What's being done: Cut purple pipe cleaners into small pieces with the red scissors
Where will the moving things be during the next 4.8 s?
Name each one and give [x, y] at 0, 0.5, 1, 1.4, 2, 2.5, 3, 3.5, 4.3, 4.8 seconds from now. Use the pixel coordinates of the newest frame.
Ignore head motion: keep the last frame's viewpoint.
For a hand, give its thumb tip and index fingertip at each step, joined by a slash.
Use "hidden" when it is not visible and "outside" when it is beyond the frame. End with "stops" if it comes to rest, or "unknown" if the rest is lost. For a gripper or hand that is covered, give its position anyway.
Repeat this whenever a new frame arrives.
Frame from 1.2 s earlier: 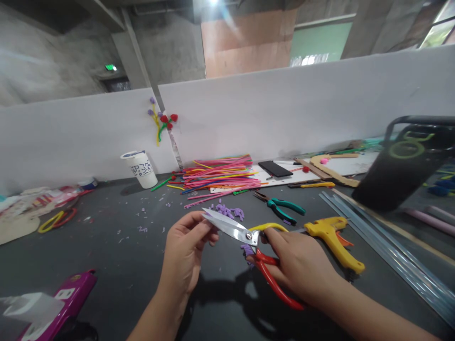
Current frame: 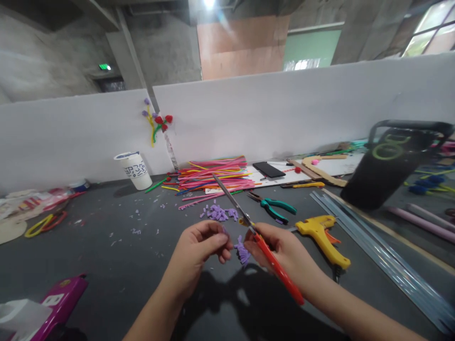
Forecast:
red and yellow handled scissors: [254, 233] [250, 236] [250, 233] [250, 240] [245, 243] [245, 243] [252, 239] [255, 235] [247, 241] [246, 242]
small purple pipe cleaner piece: [225, 234] [242, 254] [243, 253] [213, 221] [204, 219] [202, 217] [218, 226] [243, 245] [211, 220] [206, 219]
left hand: [227, 236]/[226, 236] [244, 258]/[243, 264] [240, 259]/[243, 256] [218, 230]/[216, 229] [208, 225]/[206, 220] [207, 224]/[207, 223] [222, 233]/[219, 234] [246, 260]/[248, 263] [215, 226]/[214, 227] [213, 225]/[214, 226]
right hand: [245, 245]/[252, 252] [243, 253]/[248, 255] [244, 251]/[249, 250] [243, 260]/[255, 252] [246, 254]/[254, 251] [246, 255]/[257, 254] [241, 252]/[258, 259] [244, 252]/[249, 253] [240, 262]/[254, 252] [240, 260]/[255, 251]

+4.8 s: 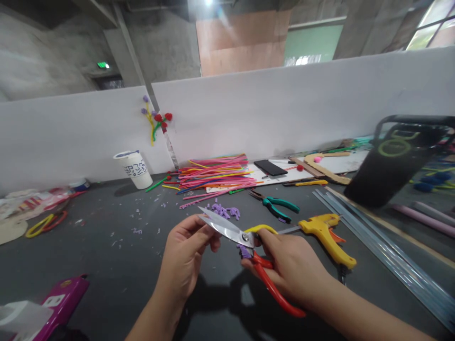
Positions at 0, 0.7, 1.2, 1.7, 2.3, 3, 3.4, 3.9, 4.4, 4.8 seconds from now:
red and yellow handled scissors: [250, 242] [249, 241] [265, 229] [259, 232] [261, 227] [264, 222] [262, 222] [261, 226] [253, 240] [255, 251]
small purple pipe cleaner piece: [208, 219] [208, 219] [245, 247] [250, 253] [243, 249] hidden hidden hidden hidden hidden
small purple pipe cleaner piece: hidden hidden hidden hidden hidden hidden hidden hidden [247, 264] [250, 282]
left hand: [216, 226]/[216, 226] [216, 224]/[216, 226] [246, 253]/[243, 256] [250, 250]/[256, 268] [241, 250]/[243, 253] [235, 237]/[235, 247] [205, 218]/[208, 219] [207, 214]/[210, 219] [248, 261]/[247, 261] [249, 280]/[251, 279]
right hand: [243, 260]/[258, 251] [244, 260]/[261, 256] [249, 243]/[252, 249] [248, 250]/[251, 254] [252, 243]/[255, 244] [261, 233]/[268, 239] [265, 236]/[268, 241] [263, 239]/[266, 243] [251, 257]/[252, 259] [252, 273]/[253, 273]

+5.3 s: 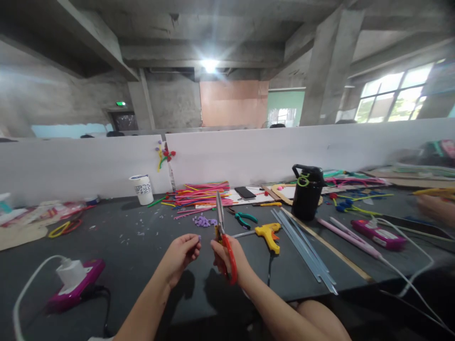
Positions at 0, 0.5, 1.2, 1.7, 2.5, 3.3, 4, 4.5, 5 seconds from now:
red and yellow handled scissors: [223, 236] [213, 237] [207, 245] [213, 235] [209, 239] [211, 251] [217, 230] [224, 233] [209, 236]
small purple pipe cleaner piece: [198, 239] [203, 254] [195, 255] [177, 242] [195, 254] [185, 250] [189, 219] [195, 222] [176, 239]
left hand: [203, 237]/[200, 243] [206, 255]/[206, 258] [195, 251]/[198, 265] [183, 246]/[175, 262] [196, 256]/[195, 259] [186, 252]/[183, 249] [190, 222]/[185, 219] [196, 228]/[194, 225] [179, 240]/[177, 239]
right hand: [211, 240]/[212, 244] [202, 251]/[205, 254] [203, 259]/[203, 260] [206, 248]/[207, 250] [200, 252]/[204, 255] [203, 262]/[213, 264] [210, 242]/[217, 240] [216, 244]/[227, 244] [205, 249]/[207, 247]

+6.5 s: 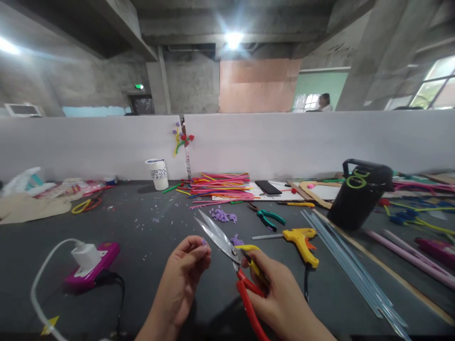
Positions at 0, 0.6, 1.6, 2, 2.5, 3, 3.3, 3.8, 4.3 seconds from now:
red and yellow handled scissors: [237, 259] [239, 280] [240, 284] [239, 284] [239, 285] [239, 281] [241, 281] [250, 251] [247, 255]
small purple pipe cleaner piece: [204, 243] [194, 249] [198, 248] [197, 247] [197, 247] [195, 245] [198, 246] [233, 270] [237, 278]
left hand: [208, 250]/[203, 247] [196, 255]/[195, 255] [200, 252]/[199, 251] [200, 253]/[198, 249] [199, 252]/[197, 249] [198, 249]/[196, 247] [201, 252]/[199, 250] [233, 273]/[227, 260] [237, 276]/[235, 277]
right hand: [242, 283]/[245, 275] [241, 306]/[244, 292] [250, 304]/[249, 290] [248, 307]/[247, 293] [247, 306]/[249, 295] [248, 306]/[254, 297] [243, 309]/[248, 290] [239, 268]/[240, 272] [240, 275]/[242, 277]

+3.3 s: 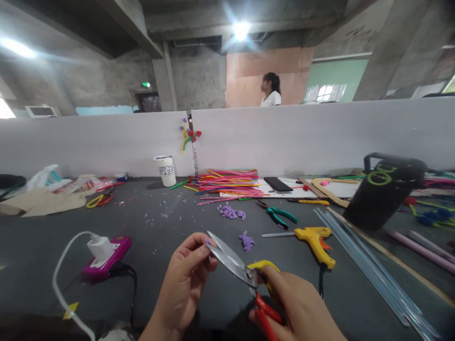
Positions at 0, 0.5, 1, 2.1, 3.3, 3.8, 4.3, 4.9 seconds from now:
red and yellow handled scissors: [252, 278] [261, 248] [258, 253] [253, 277] stops
small purple pipe cleaner piece: [208, 242] [244, 268] [249, 276] [214, 244] [214, 241] stops
left hand: [211, 248]/[209, 246] [244, 270]/[237, 258] [248, 274]/[247, 274] [217, 249]/[215, 247] [216, 246]/[219, 248] stops
right hand: [255, 308]/[260, 289] [250, 266]/[252, 270] [251, 273]/[254, 275] [247, 312]/[263, 288] [248, 306]/[260, 283] [250, 302]/[262, 287] [252, 298]/[264, 288] [251, 297]/[265, 291]

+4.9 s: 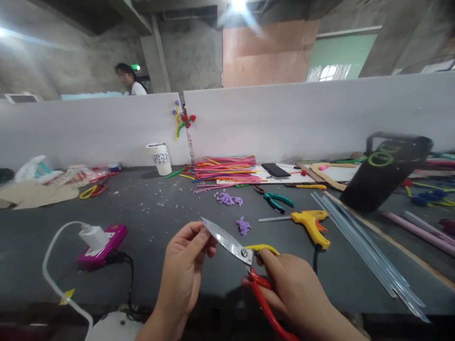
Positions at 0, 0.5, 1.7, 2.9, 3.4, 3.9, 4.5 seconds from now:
red and yellow handled scissors: [247, 257] [253, 253] [249, 235] [244, 255] [243, 254] [243, 255] [259, 230]
small purple pipe cleaner piece: [205, 224] [215, 228] [242, 253] [204, 223] [204, 221] [203, 222] [243, 248]
left hand: [210, 230]/[211, 230] [218, 232]/[219, 234] [240, 255]/[240, 255] [208, 228]/[210, 231] [207, 227]/[210, 229] [207, 227]/[209, 231] [246, 252]/[246, 260]
right hand: [246, 278]/[260, 272] [247, 272]/[262, 274] [244, 252]/[250, 256] [242, 277]/[252, 264] [239, 274]/[251, 266] [240, 274]/[253, 270] [249, 248]/[249, 253]

